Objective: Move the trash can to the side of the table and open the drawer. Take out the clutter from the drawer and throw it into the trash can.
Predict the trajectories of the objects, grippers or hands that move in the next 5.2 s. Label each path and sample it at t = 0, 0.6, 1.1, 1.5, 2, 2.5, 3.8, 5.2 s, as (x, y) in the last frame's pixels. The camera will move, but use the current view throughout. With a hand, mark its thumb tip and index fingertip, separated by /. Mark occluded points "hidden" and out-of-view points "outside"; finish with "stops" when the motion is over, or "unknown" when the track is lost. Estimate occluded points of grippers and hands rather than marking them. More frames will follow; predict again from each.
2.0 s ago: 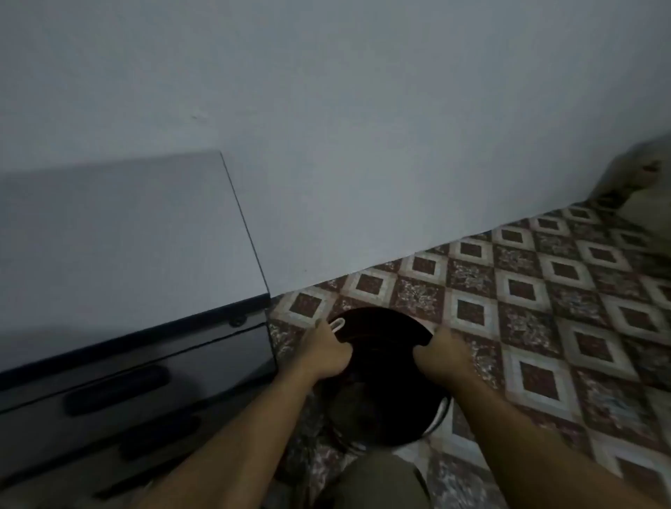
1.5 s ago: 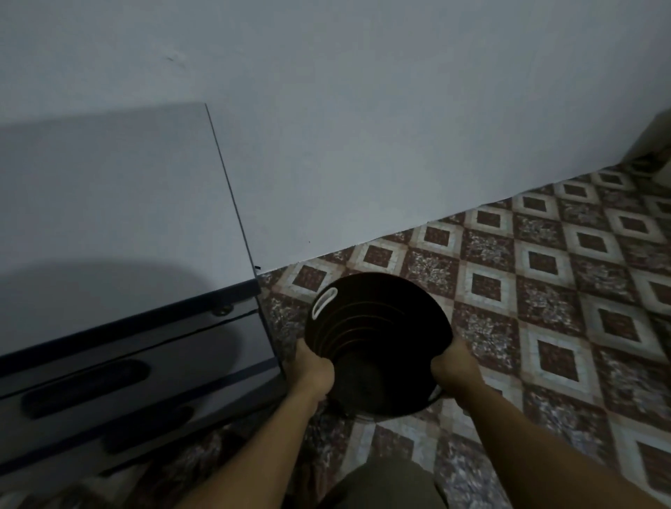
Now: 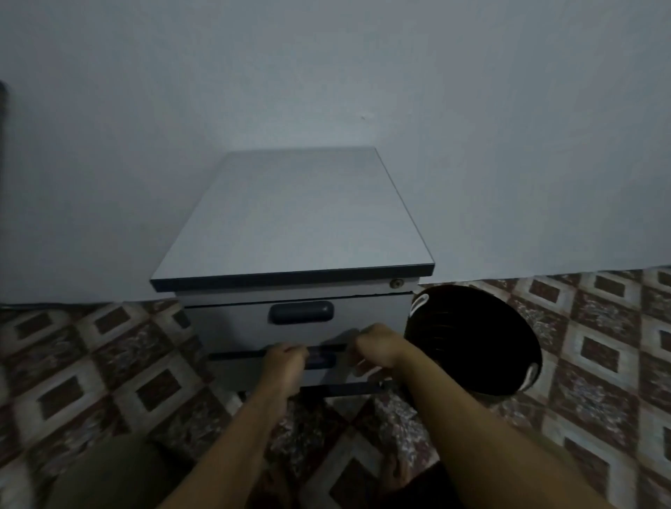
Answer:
gray drawer with dark handle: (315, 362) (307, 365) (306, 377) (305, 384) (306, 454) (302, 459) outside outside
bunch of white stapler packaging and cards: hidden hidden hidden hidden (241, 424) (241, 424) (241, 424) (260, 402)
left hand: (302, 350)/(304, 352) (284, 361)/(291, 361) (276, 368)/(275, 378) (278, 389)/(279, 364) (266, 438)/(259, 453) (258, 455)/(259, 452) outside (268, 401)/(250, 393)
right hand: (357, 343)/(351, 355) (325, 363)/(316, 362) (336, 372)/(338, 378) (343, 397)/(353, 356) (358, 424)/(362, 406) (357, 431)/(358, 411) outside/(373, 504) (345, 395)/(376, 402)

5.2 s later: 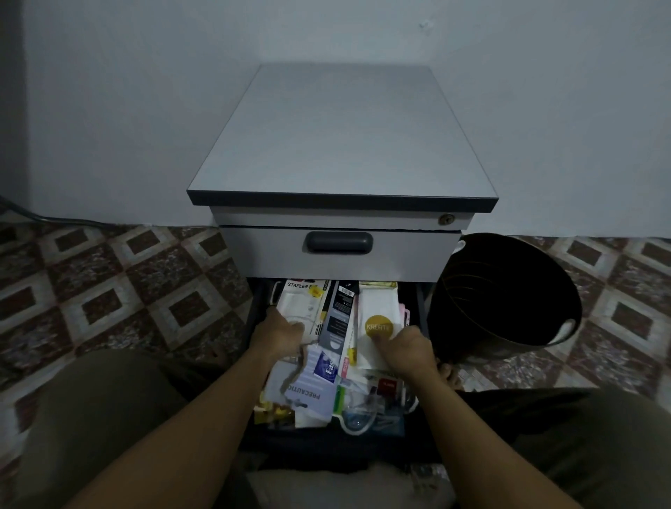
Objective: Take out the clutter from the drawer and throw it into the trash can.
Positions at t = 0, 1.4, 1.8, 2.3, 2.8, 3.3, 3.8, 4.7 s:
bunch of white stapler packaging and cards: (301, 320) (303, 334) (291, 340) (282, 335) (282, 336) (292, 349) (300, 355) (524, 316)
bunch of packets with gold circle label: (379, 327) (372, 329) (392, 330) (396, 325) (392, 330) (398, 346) (428, 352) (645, 302)
left hand: (299, 325)/(281, 316) (315, 326)/(305, 329) (303, 328)/(296, 333) (292, 309)/(283, 318) (287, 317)/(284, 324) (297, 323)/(292, 333) (308, 314)/(306, 314) (529, 297)/(512, 298)
right hand: (375, 327)/(404, 338) (368, 336)/(371, 339) (386, 331)/(393, 331) (393, 322)/(396, 326) (385, 330)/(392, 334) (394, 343)/(401, 343) (425, 339)/(428, 341) (621, 294)/(637, 307)

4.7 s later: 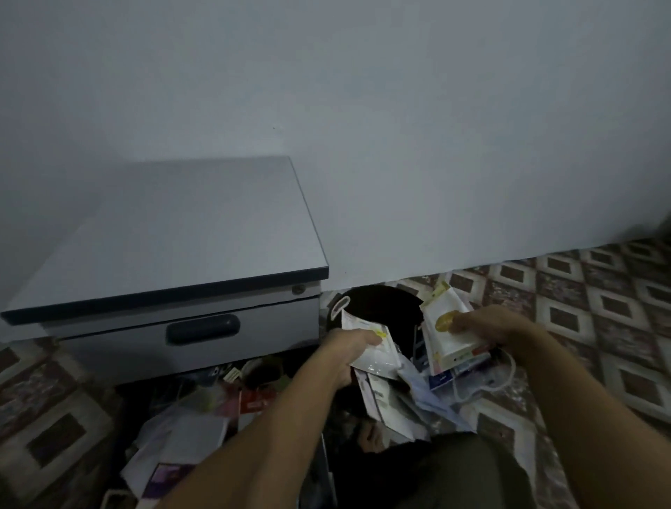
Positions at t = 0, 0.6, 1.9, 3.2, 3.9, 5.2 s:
bunch of white stapler packaging and cards: (380, 362) (374, 323) (349, 355) stops
bunch of packets with gold circle label: (451, 331) (414, 316) (367, 352) stops
white and purple packaging: (178, 462) (178, 462) (178, 462) (193, 455) (184, 458) (174, 435)
clear and red plastic packaging: (255, 404) (255, 404) (255, 404) (253, 426) (259, 434) (268, 423)
left hand: (381, 343)/(374, 346) (394, 295)/(357, 295) (221, 390)/(212, 406) (199, 468)/(167, 446) (191, 471)/(182, 446) (170, 451)/(173, 434)
right hand: (444, 325)/(461, 332) (410, 314)/(421, 316) (282, 376)/(282, 384) (245, 456)/(267, 440) (263, 436)/(272, 433) (263, 427)/(268, 414)

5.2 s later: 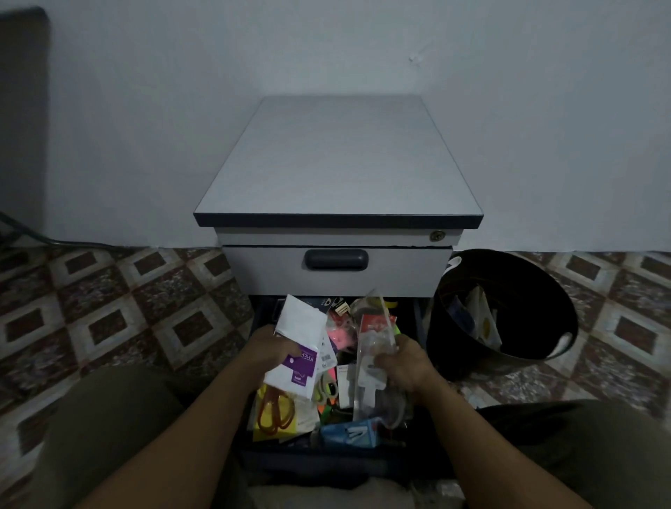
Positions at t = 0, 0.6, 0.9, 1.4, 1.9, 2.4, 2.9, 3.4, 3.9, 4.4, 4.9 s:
white and purple packaging: (300, 347) (327, 332) (401, 334) (492, 293) (490, 305) (477, 305) stops
clear and red plastic packaging: (375, 359) (407, 355) (490, 347) (553, 323) (515, 323) (508, 320) stops
bunch of dark gray cards and clear wrappers: hidden hidden hidden hidden hidden hidden (314, 320) (314, 320) (314, 320) (322, 327) (325, 335)
left hand: (299, 359)/(299, 346) (327, 346)/(329, 335) (400, 343)/(402, 337) (497, 298)/(490, 290) (496, 283)/(460, 269) (433, 311)/(427, 314) (308, 335)/(297, 330) (310, 347)/(300, 304) (308, 354)/(303, 321) (321, 349)/(308, 343) (316, 355)/(304, 330)
right hand: (377, 360)/(379, 351) (408, 341)/(408, 338) (487, 331)/(493, 336) (568, 311)/(572, 316) (542, 300)/(551, 309) (467, 311)/(464, 323) (368, 354)/(373, 361) (366, 349)/(379, 332) (350, 340)/(359, 332) (363, 344)/(361, 356) (368, 339)/(372, 346)

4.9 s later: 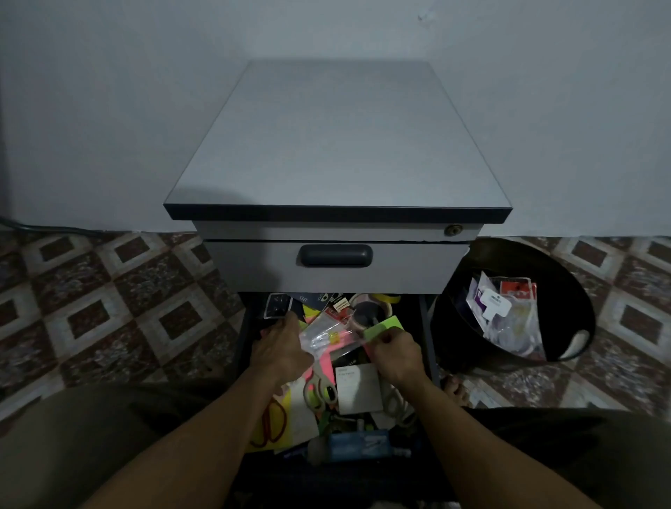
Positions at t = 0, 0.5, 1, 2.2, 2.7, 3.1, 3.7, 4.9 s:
bunch of dark gray cards and clear wrappers: (323, 336) (313, 346) (306, 347) (312, 343) (310, 348) (312, 352) (311, 351) (314, 356)
orange and black blister packaging: (342, 306) (342, 306) (339, 306) (348, 315) (350, 312) (362, 314) (370, 316) (370, 317)
left hand: (313, 357)/(299, 330) (306, 335)/(314, 305) (314, 343)/(330, 325) (297, 332)/(297, 303) (304, 345)/(303, 314) (283, 328)/(292, 328) (275, 340)/(282, 334) (294, 337)/(286, 352)
right hand: (370, 340)/(374, 346) (335, 337)/(333, 305) (325, 337)/(326, 307) (341, 362)/(337, 323) (331, 355)/(336, 310) (358, 357)/(350, 337) (372, 360)/(363, 344) (372, 371)/(357, 352)

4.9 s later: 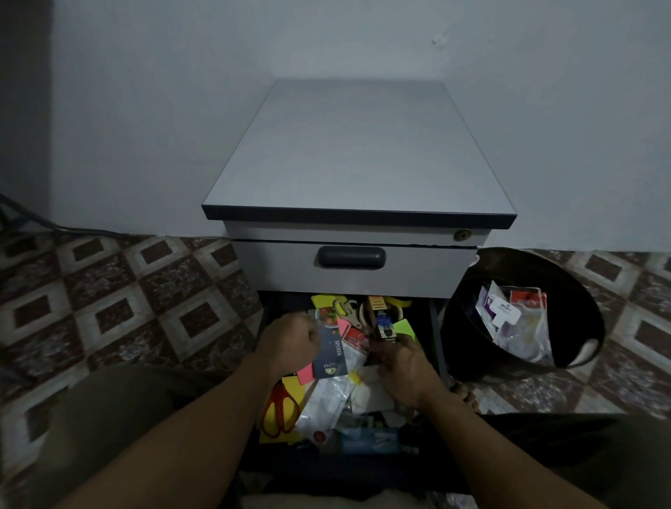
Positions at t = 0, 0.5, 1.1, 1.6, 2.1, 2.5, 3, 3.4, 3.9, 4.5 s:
bunch of dark gray cards and clear wrappers: (328, 352) (329, 355) (333, 357) (322, 363) (327, 396) (304, 384) (300, 359) (301, 350) (308, 359) (335, 357)
orange and black blister packaging: (382, 318) (380, 317) (377, 333) (375, 323) (359, 384) (362, 392) (364, 355) (386, 326) (386, 337) (410, 351)
left hand: (310, 333)/(302, 346) (324, 333)/(305, 348) (332, 351)/(321, 345) (311, 357)/(312, 353) (328, 384)/(325, 377) (314, 381)/(307, 373) (297, 357)/(295, 356) (300, 347)/(297, 350) (310, 365)/(307, 355) (328, 360)/(338, 365)
right hand: (383, 369)/(369, 351) (376, 336)/(390, 334) (365, 367)/(371, 371) (378, 350)/(380, 359) (378, 407)/(378, 407) (367, 427)/(369, 429) (365, 388)/(361, 381) (379, 359)/(394, 344) (369, 361)/(385, 361) (396, 372)/(400, 373)

